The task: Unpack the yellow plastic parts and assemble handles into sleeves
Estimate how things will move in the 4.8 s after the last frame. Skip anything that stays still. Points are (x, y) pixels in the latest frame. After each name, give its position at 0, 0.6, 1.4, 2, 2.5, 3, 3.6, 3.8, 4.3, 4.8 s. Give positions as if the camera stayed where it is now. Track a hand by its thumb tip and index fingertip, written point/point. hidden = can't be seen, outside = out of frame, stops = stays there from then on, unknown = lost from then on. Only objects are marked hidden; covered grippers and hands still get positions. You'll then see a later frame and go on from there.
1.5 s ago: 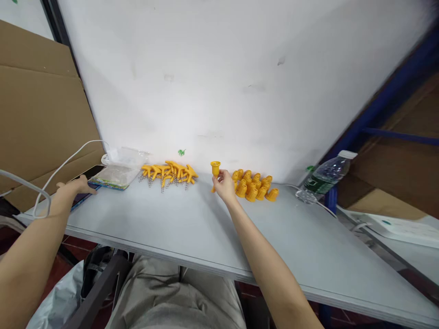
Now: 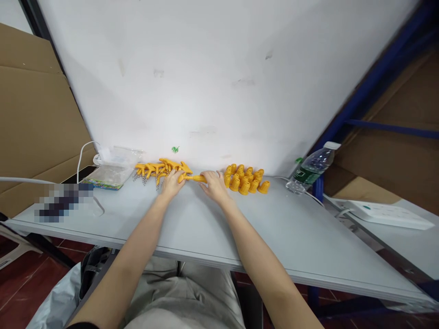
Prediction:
yellow bell-shaped plastic sleeve: (200, 178) (200, 180) (217, 177) (220, 180) (219, 181) (218, 181) (214, 182) (211, 182) (207, 180) (204, 180)
yellow T-shaped corkscrew handle: (182, 178) (184, 178) (177, 174) (172, 170) (192, 179) (193, 180) (188, 169) (175, 166) (174, 177) (173, 178)
left hand: (183, 180)/(185, 172) (185, 180)/(186, 172) (179, 178)/(179, 174) (174, 172)/(179, 164) (167, 166)/(170, 160) (191, 185)/(193, 178) (190, 173)/(189, 165) (181, 164)/(173, 160) (174, 168)/(174, 169) (174, 172)/(174, 171)
right hand: (201, 181)/(199, 178) (200, 180)/(198, 177) (215, 177)/(215, 174) (216, 180)/(219, 175) (216, 181)/(220, 175) (216, 185)/(218, 181) (211, 185)/(214, 184) (209, 185)/(211, 184) (207, 184)/(205, 178) (205, 184)/(203, 178)

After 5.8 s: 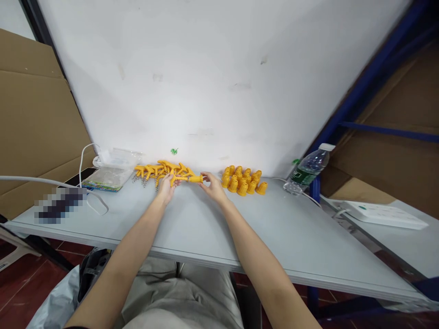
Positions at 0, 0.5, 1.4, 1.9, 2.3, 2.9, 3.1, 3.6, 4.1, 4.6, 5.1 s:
yellow bell-shaped plastic sleeve: (197, 179) (195, 179) (197, 179) (199, 179) (198, 179) (197, 178) (196, 179) (197, 179) (198, 179) (198, 180) (215, 179)
yellow T-shaped corkscrew handle: (174, 179) (176, 178) (178, 179) (180, 179) (179, 179) (180, 178) (179, 179) (180, 179) (180, 180) (182, 177) (213, 172)
left hand: (174, 173)/(175, 172) (176, 173)/(179, 174) (178, 183)/(180, 171) (180, 183)/(182, 171) (184, 183)/(181, 171) (184, 182)/(182, 171) (183, 182)/(181, 171) (184, 183)/(182, 170) (184, 182)/(183, 170) (188, 187)/(183, 167) (187, 188)/(187, 170)
right hand: (198, 183)/(198, 174) (200, 178)/(198, 179) (201, 178)/(199, 176) (203, 170)/(202, 183) (200, 179)/(199, 175) (201, 173)/(204, 184) (200, 172)/(202, 182) (200, 174)/(203, 183) (200, 172)/(201, 182) (200, 174)/(200, 181) (213, 182)/(213, 177)

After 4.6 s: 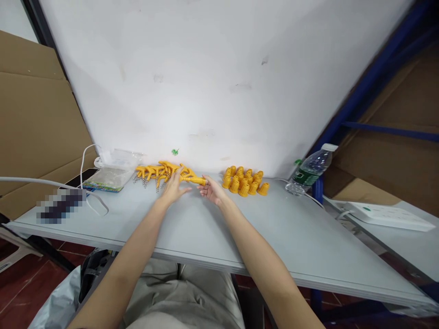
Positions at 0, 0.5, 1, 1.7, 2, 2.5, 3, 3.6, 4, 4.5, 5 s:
yellow bell-shaped plastic sleeve: (200, 181) (216, 180) (224, 178) stops
yellow T-shaped corkscrew handle: (183, 178) (214, 172) (216, 173) stops
yellow bell-shaped plastic sleeve: hidden hidden hidden hidden hidden hidden hidden (221, 183) (204, 185) stops
yellow T-shaped corkscrew handle: hidden hidden hidden hidden hidden hidden hidden hidden (181, 174) (181, 171) (169, 175)
left hand: (189, 188)/(184, 168) (188, 189)/(188, 171) (188, 190)/(191, 173) (188, 190)/(190, 175) (188, 190)/(190, 175) (188, 190)/(191, 175) (188, 190)/(191, 175) (186, 182)/(189, 177) (190, 180)/(192, 175) (184, 173)/(184, 171) (174, 170)/(174, 171)
right hand: (201, 175)/(201, 182) (214, 182)/(214, 178) (219, 183)/(219, 178) (225, 184)/(222, 175) (225, 179)/(222, 174) (233, 181)/(234, 175) (237, 182)/(238, 175) (220, 183)/(219, 178) (200, 189)/(204, 188) (198, 188)/(202, 187) (199, 188)/(200, 187)

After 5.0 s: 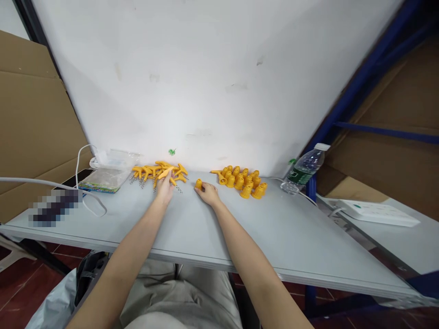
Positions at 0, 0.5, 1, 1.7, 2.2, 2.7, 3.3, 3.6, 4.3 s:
yellow T-shaped corkscrew handle: (167, 175) (163, 173) (174, 174) (181, 178) (182, 179) (183, 179) (183, 178) (182, 181) (185, 183)
left hand: (171, 170)/(172, 171) (164, 171)/(166, 168) (171, 168)/(180, 168) (183, 182)/(184, 173) (183, 182)/(185, 177) (185, 182)/(186, 176) (180, 181)/(185, 176) (183, 184)/(188, 179) (187, 184)/(189, 181)
right hand: (196, 188)/(197, 186) (193, 191)/(190, 183) (192, 179)/(194, 174) (200, 176)/(201, 178) (204, 172)/(206, 186) (203, 173)/(207, 182) (203, 172)/(206, 184) (207, 174)/(205, 181) (210, 175)/(210, 183)

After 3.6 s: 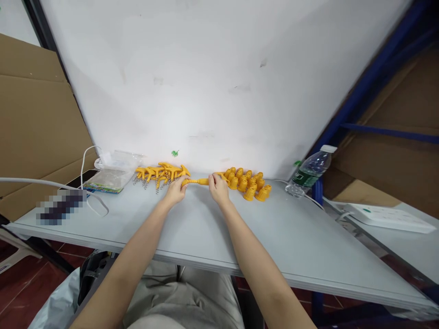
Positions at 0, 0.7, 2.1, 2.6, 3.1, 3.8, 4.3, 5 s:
yellow bell-shaped plastic sleeve: (204, 182) (206, 184) hidden (198, 179) (198, 181) (199, 182) (216, 177) (219, 179)
yellow T-shaped corkscrew handle: (185, 182) (188, 184) (186, 185) (183, 180) (183, 181) (183, 180) (206, 170) (212, 173)
left hand: (186, 185)/(191, 180) (190, 186)/(192, 183) (189, 180)/(190, 183) (184, 175)/(185, 180) (185, 177)/(186, 181) (183, 177)/(184, 180) (181, 177)/(182, 172) (182, 185)/(186, 182)

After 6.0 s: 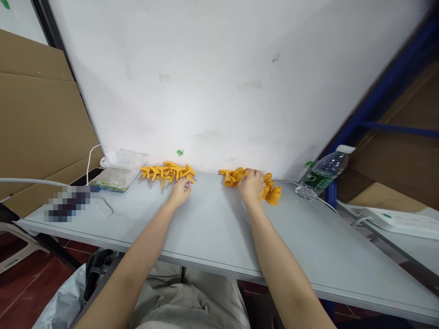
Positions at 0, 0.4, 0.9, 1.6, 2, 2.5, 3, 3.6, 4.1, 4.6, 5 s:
yellow bell-shaped plastic sleeve: (257, 195) (256, 196) (219, 188) (214, 186) (214, 187) (214, 187) (212, 186) (201, 187) (199, 184) (208, 180) (209, 181)
yellow T-shaped corkscrew handle: hidden hidden hidden hidden (183, 173) (182, 168) (173, 173) (172, 174) (173, 173) (189, 180) (189, 181)
left hand: (188, 186)/(192, 184) (188, 186)/(193, 185) (184, 185)/(188, 184) (187, 182)/(191, 179) (189, 179)/(191, 176) (187, 171)/(188, 166) (180, 168)/(178, 170) (175, 170)/(174, 165) (176, 170)/(174, 165) (191, 183)/(192, 172) (189, 184)/(194, 178)
right hand: (245, 177)/(245, 171) (259, 187)/(265, 180) (216, 185)/(218, 184) (207, 189)/(214, 189) (207, 189)/(214, 191) (208, 190)/(213, 188) (210, 189)/(209, 185) (202, 192)/(198, 185) (199, 188)/(197, 182) (208, 181)/(211, 175) (212, 181)/(211, 181)

